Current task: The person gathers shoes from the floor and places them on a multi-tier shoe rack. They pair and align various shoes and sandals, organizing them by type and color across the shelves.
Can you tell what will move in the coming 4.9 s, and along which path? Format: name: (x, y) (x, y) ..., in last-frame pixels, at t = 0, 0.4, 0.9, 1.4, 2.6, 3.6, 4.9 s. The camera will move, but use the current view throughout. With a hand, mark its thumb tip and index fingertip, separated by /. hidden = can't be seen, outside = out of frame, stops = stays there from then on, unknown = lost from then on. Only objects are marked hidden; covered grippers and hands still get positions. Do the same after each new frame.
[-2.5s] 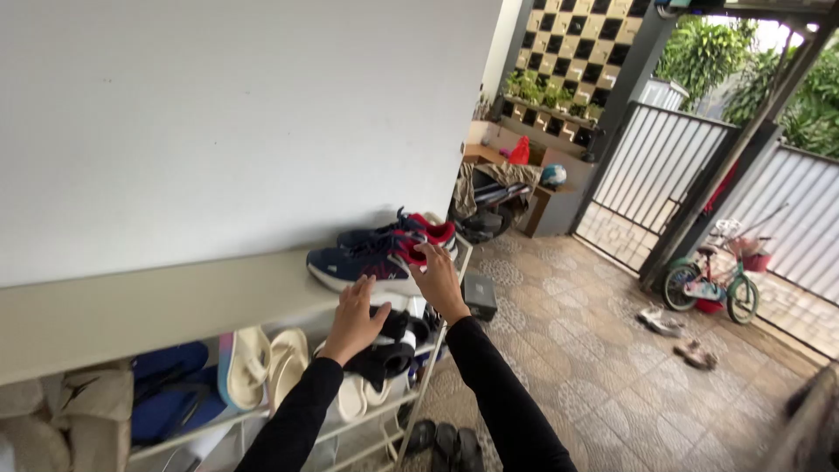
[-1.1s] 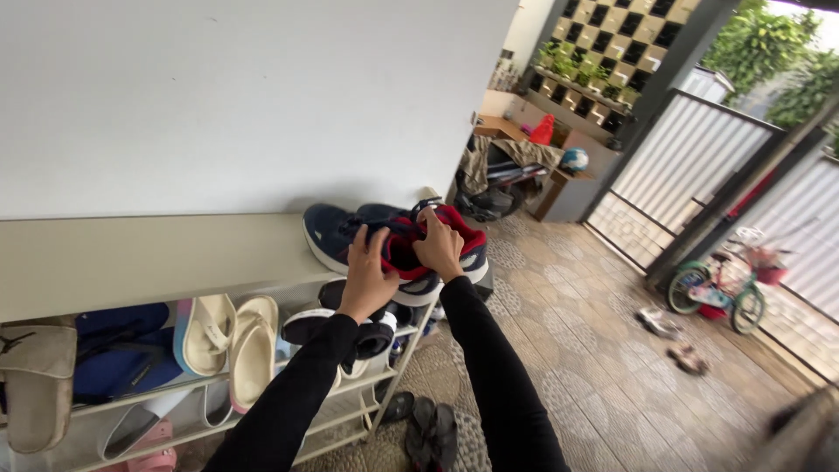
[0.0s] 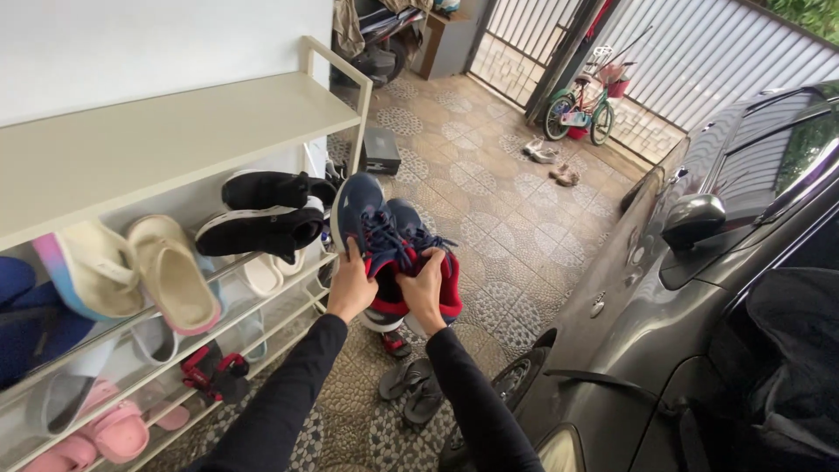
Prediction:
navy sneaker with red lining: (366, 243) (367, 284) (353, 321) (342, 349) hidden hidden hidden
navy sneaker with red lining: (422, 260) (412, 286) (386, 322) (371, 351) hidden hidden hidden
black sneaker with white sole: (275, 191) (275, 191) (275, 191) (275, 191) (275, 191) (292, 200) (319, 205)
left hand: (369, 279)/(349, 239) (364, 310)/(350, 282) (350, 343)/(339, 320) (339, 363)/(331, 341) (327, 268)/(323, 254) (304, 244)/(287, 226) (275, 240)/(279, 229)
right hand: (401, 280)/(424, 255) (394, 306)/(408, 284) (371, 337)/(382, 322) (357, 359)/(366, 350) (332, 256)/(332, 251) (308, 192)/(315, 193) (320, 209)/(325, 201)

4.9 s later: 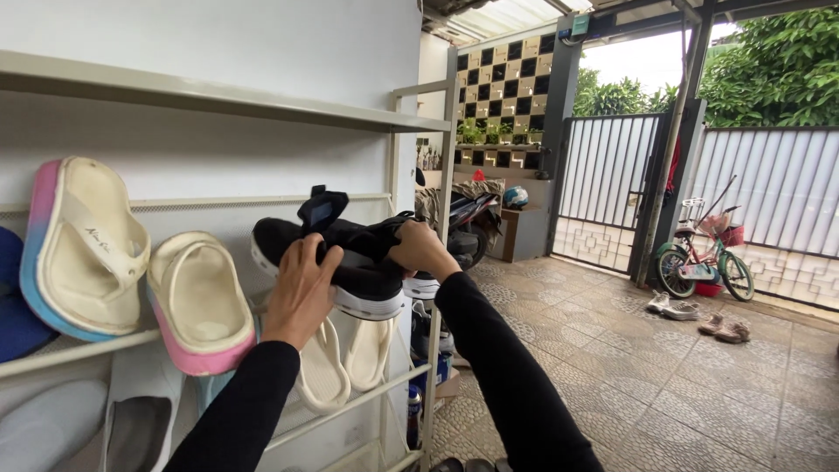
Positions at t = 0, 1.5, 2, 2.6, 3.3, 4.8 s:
black sneaker with white sole: (328, 266) outside outside outside outside hidden
black sneaker with white sole: (391, 249) outside outside outside outside hidden
cream flip-flop with pink and blue sole: (81, 249) hidden hidden hidden hidden (96, 241)
left hand: (328, 285)/(333, 258) outside outside outside outside (112, 309)/(43, 300)
right hand: (391, 252)/(399, 250) outside outside outside outside (244, 308)/(263, 313)

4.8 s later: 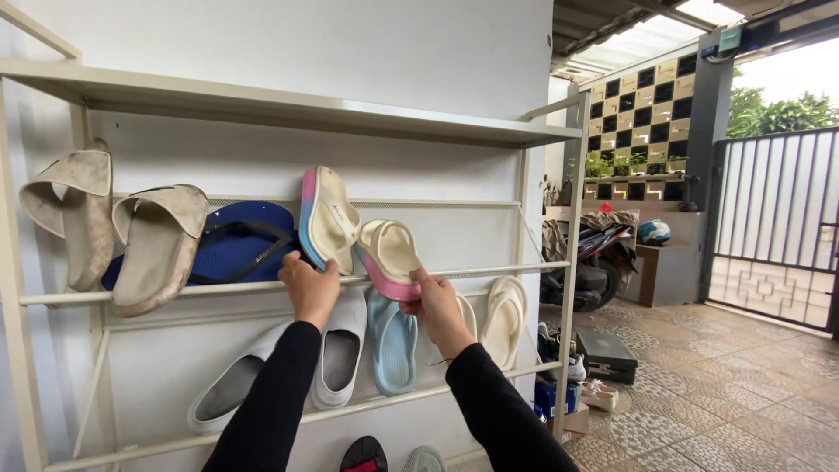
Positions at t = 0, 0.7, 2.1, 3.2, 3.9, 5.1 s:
cream flip-flop with pink and blue sole: (328, 220) (323, 221) (366, 446) hidden outside outside
cream flip-flop with pink and blue sole: (389, 258) (383, 232) (454, 448) outside outside outside
left hand: (333, 265)/(299, 255) (338, 253)/(336, 268) (378, 401)/(375, 413) outside outside (359, 464)/outside
right hand: (411, 272)/(421, 282) (392, 262)/(411, 260) (526, 461)/(494, 423) outside outside (379, 461)/(381, 455)

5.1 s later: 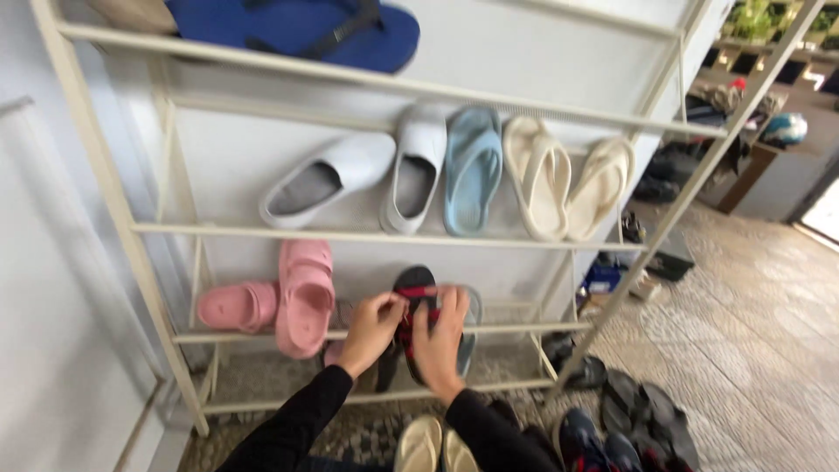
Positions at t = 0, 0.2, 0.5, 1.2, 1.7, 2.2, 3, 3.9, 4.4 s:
beige slide sandal: (131, 16) (131, 16) (131, 16) outside outside outside (535, 270) outside outside
pair of dark blue flip-flops: (302, 29) (302, 29) (302, 29) (323, 36) (360, 3) (462, 27) (583, 327) outside outside
left hand: (404, 302)/(407, 314) (381, 197)/(385, 200) (211, 39)/(191, 25) outside/(115, 9) outside (304, 37)/outside (466, 355)/(472, 313) outside outside
right hand: (426, 306)/(429, 302) (411, 197)/(413, 192) (356, 58)/(366, 44) (323, 1)/outside outside outside (633, 300)/(609, 272) outside outside

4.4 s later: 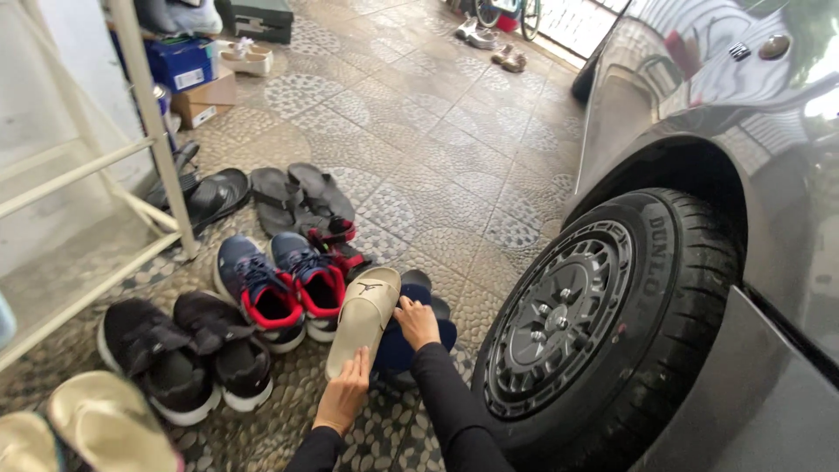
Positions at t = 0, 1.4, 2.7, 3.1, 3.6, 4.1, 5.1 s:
beige slide sandal: (363, 319) hidden hidden hidden hidden (332, 319) (332, 319)
pair of dark blue flip-flops: (413, 334) hidden hidden hidden hidden (335, 369) (335, 369)
right hand: (403, 314)/(400, 314) outside outside outside outside outside outside

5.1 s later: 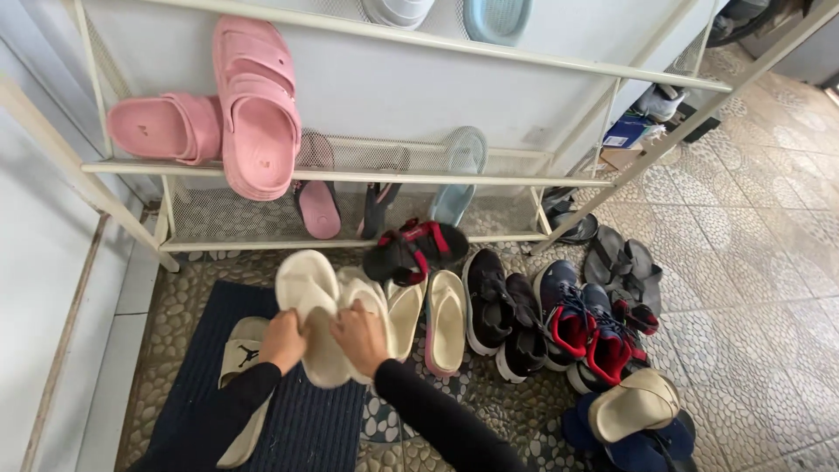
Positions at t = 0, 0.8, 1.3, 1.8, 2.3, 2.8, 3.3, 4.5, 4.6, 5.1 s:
cream flip-flop: (312, 315) (279, 343) (279, 343) (279, 343) (279, 343) (279, 343) (279, 343) (279, 343) (279, 343) hidden
cream flip-flop: (364, 315) (338, 337) (338, 337) (338, 337) (338, 337) (338, 337) (338, 337) (338, 337) (338, 337) hidden
white slip-on shoe: outside outside outside outside outside outside (136, 361) (160, 371) hidden hidden
white slip-on shoe: (397, 12) (397, 12) (397, 12) outside outside (125, 151) (199, 302) (219, 335) (219, 335) hidden
left hand: (311, 329)/(301, 330) (363, 239)/(366, 241) outside outside outside (13, 286)/(29, 328) (170, 368)/(175, 358) (268, 137)/(262, 171) (333, 101)/(317, 126) (488, 9)/outside
right hand: (327, 324)/(342, 331) (372, 222)/(367, 220) (387, 11)/outside (390, 2)/outside (307, 62)/(308, 65) (221, 302)/(208, 314) (279, 358)/(268, 369) (387, 116)/(382, 110) (434, 73)/(431, 65) (510, 21)/outside

